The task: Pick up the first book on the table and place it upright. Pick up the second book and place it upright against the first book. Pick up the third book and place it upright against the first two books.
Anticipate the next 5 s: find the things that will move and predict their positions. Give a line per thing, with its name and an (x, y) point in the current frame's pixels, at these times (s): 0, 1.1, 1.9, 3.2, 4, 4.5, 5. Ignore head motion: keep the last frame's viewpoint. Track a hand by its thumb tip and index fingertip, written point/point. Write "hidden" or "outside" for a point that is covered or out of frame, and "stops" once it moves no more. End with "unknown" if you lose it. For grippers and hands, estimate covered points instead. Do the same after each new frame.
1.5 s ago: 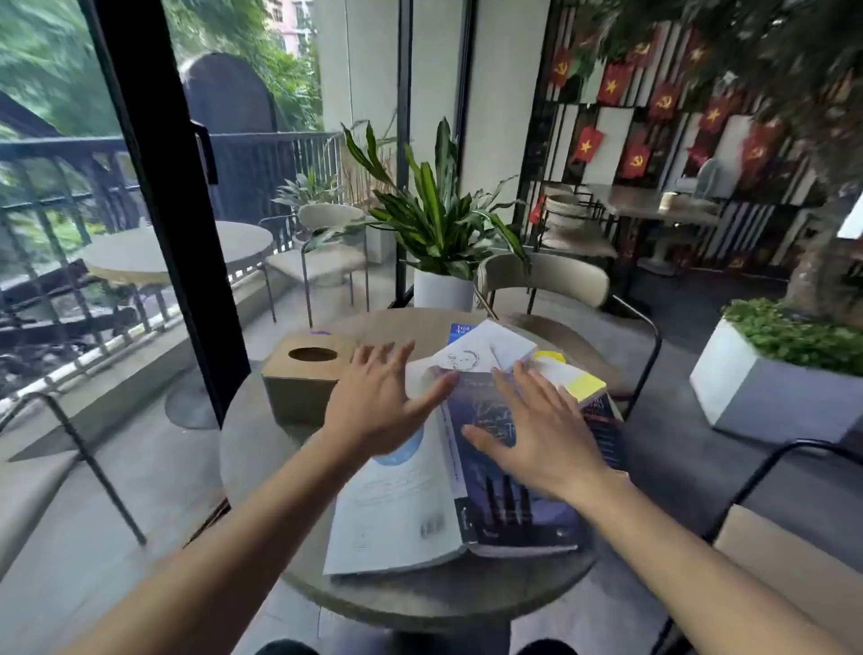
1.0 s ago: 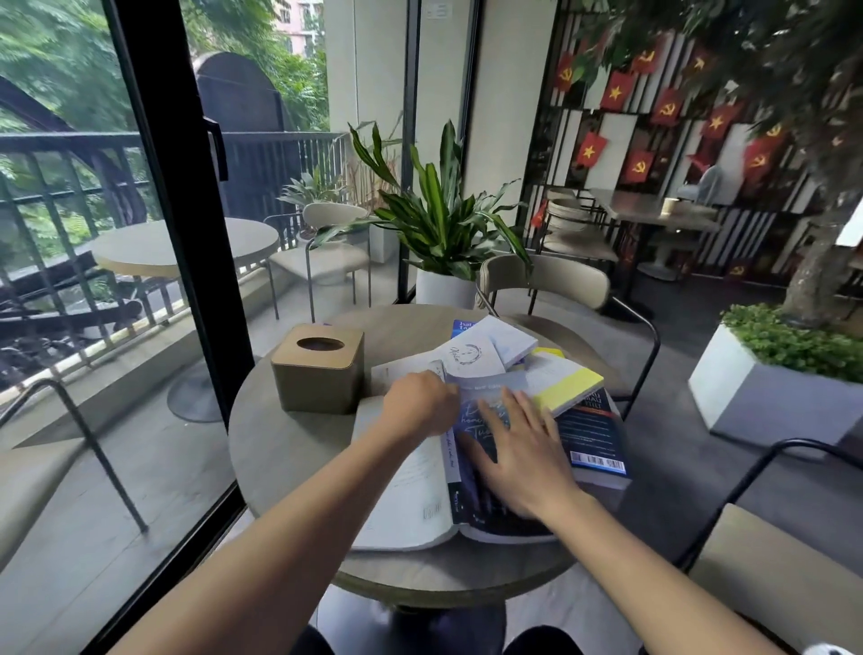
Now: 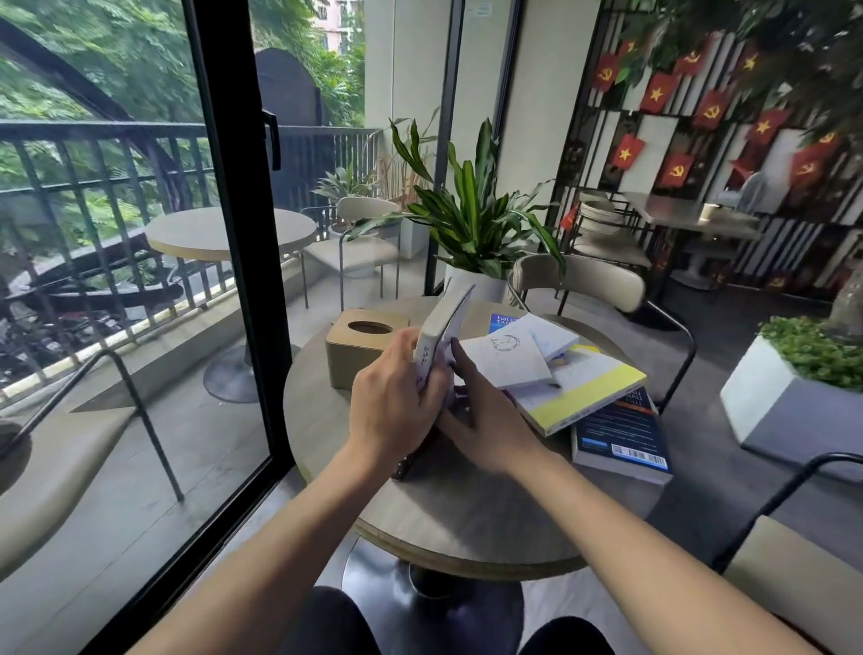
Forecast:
paperback with dark purple front and white back: (434, 358) (428, 350) (411, 327) (438, 322) (441, 316) (441, 316) (450, 312)
white book with wreath drawing: (502, 357) (485, 357) (505, 316) (450, 323) (453, 317) (454, 320) (463, 318)
pale lavender book: (545, 335) (545, 335) (545, 335) (545, 335) (512, 348) (500, 329) (474, 322)
left hand: (442, 346)/(425, 346) (422, 374)/(415, 363) (412, 357)/(401, 340) (453, 365)/(433, 323) (449, 365)/(435, 326) (477, 362)/(436, 331) (498, 386)/(440, 322)
right hand: (429, 406)/(451, 335) (489, 371)/(525, 361) (535, 293)/(543, 290) (476, 293)/(486, 279) (508, 363)/(547, 355) (513, 339)/(525, 328) (462, 327)/(468, 304)

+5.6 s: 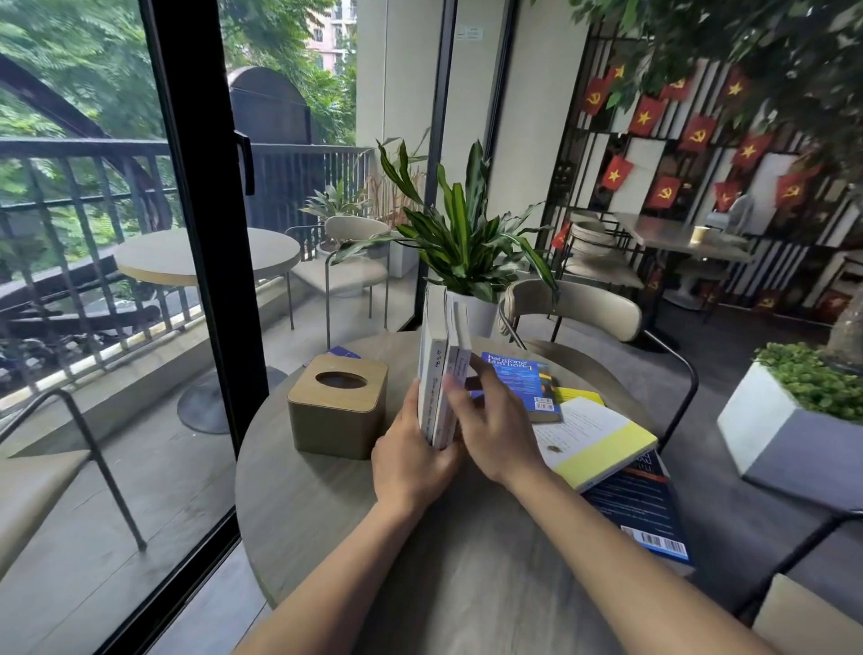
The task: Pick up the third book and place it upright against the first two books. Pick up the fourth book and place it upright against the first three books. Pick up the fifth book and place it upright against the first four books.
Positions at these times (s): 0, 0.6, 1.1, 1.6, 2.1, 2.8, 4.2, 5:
bright blue book: (520, 382) (501, 382) (500, 372) (491, 360) (479, 361) (472, 374) stops
white book with yellow band: (588, 442) (588, 442) (588, 442) (588, 442) (588, 442) (588, 442) (551, 449) (502, 387)
left hand: (458, 426)/(425, 378) (453, 422)/(419, 371) (456, 422)/(421, 371) (465, 425)/(424, 371) (503, 438)/(421, 372) (478, 437)/(426, 383) (467, 430)/(416, 381) (473, 423)/(422, 379)
right hand: (448, 376)/(453, 359) (497, 375)/(545, 371) (494, 377)/(525, 377) (497, 348)/(508, 342) (448, 323)/(485, 293) (420, 337)/(475, 295) (552, 424)/(618, 418) (518, 328)/(524, 320)

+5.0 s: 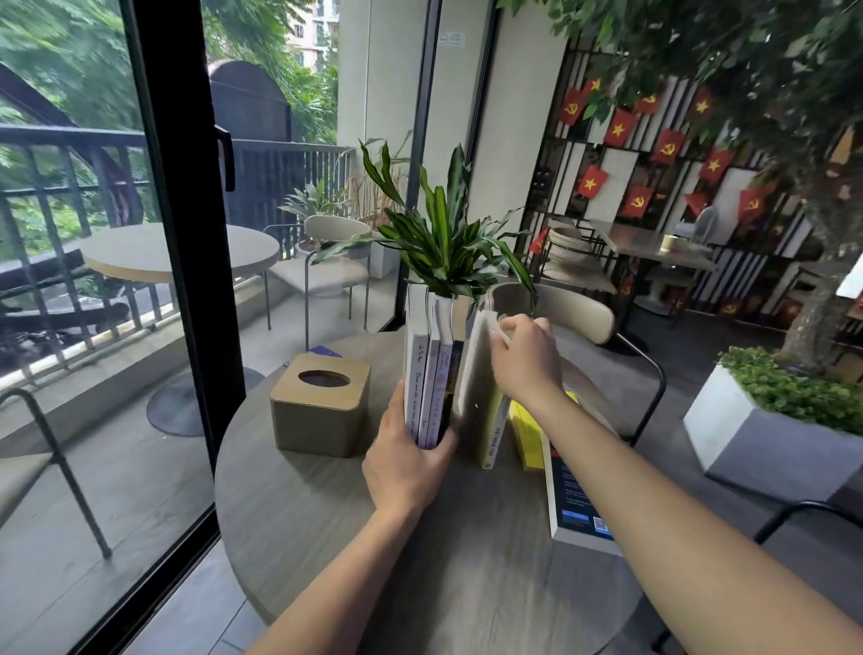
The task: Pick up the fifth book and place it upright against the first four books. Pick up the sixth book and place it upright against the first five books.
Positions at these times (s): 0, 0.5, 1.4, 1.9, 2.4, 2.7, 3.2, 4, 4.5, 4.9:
dark navy book with barcode: (580, 496) (580, 496) (580, 496) (589, 484) (579, 475) (531, 410) (503, 409) (494, 394) stops
bright yellow book: (531, 432) (531, 432) (531, 432) (531, 432) (531, 432) (531, 432) (531, 432) (531, 432) (531, 432) (552, 424)
left hand: (454, 420)/(405, 378) (486, 425)/(414, 381) (468, 430)/(412, 388) (470, 425)/(411, 388) (473, 427)/(412, 395) (477, 427)/(415, 392) (491, 439)/(414, 381) (489, 437)/(415, 386) (489, 435)/(415, 386) (497, 435)/(416, 384)
right hand: (499, 328)/(504, 321) (426, 313)/(459, 280) (433, 365)/(479, 309) (553, 450)/(617, 458) (570, 429)/(605, 452) (539, 377)/(571, 382) (508, 358)/(513, 372) (442, 378)/(482, 319) (479, 368)/(500, 331) (533, 433)/(601, 429)

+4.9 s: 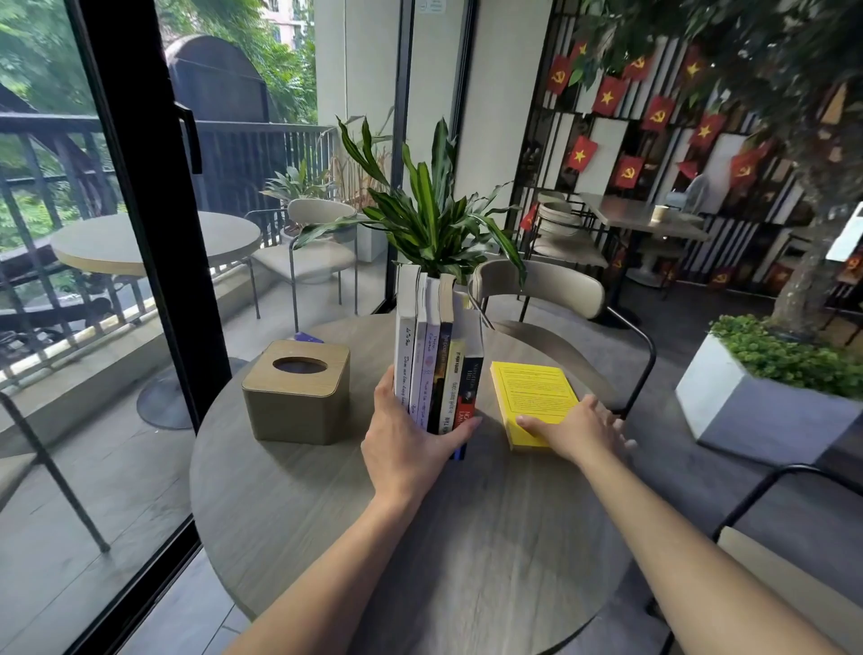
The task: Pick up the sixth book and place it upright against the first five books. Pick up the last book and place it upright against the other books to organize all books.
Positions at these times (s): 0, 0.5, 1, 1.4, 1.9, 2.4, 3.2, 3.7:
bright yellow book: (535, 401) (543, 398) (525, 374) (490, 368) stops
tan tissue box: (298, 389) (298, 389) (298, 389) (298, 389) (289, 387) (334, 394) (348, 393) (348, 394)
left hand: (479, 415)/(395, 367) (480, 417)/(396, 370) (479, 418)/(398, 369) (469, 409)/(411, 359) (423, 429)/(393, 344) (452, 417)/(412, 336) (449, 415)/(397, 360) (449, 422)/(398, 361)
right hand: (519, 411)/(588, 403) (537, 417)/(574, 421) (512, 404)/(517, 395) (458, 433)/(476, 376) (416, 434)/(470, 366) (422, 438)/(468, 367) (434, 436)/(468, 375) (428, 438)/(463, 383)

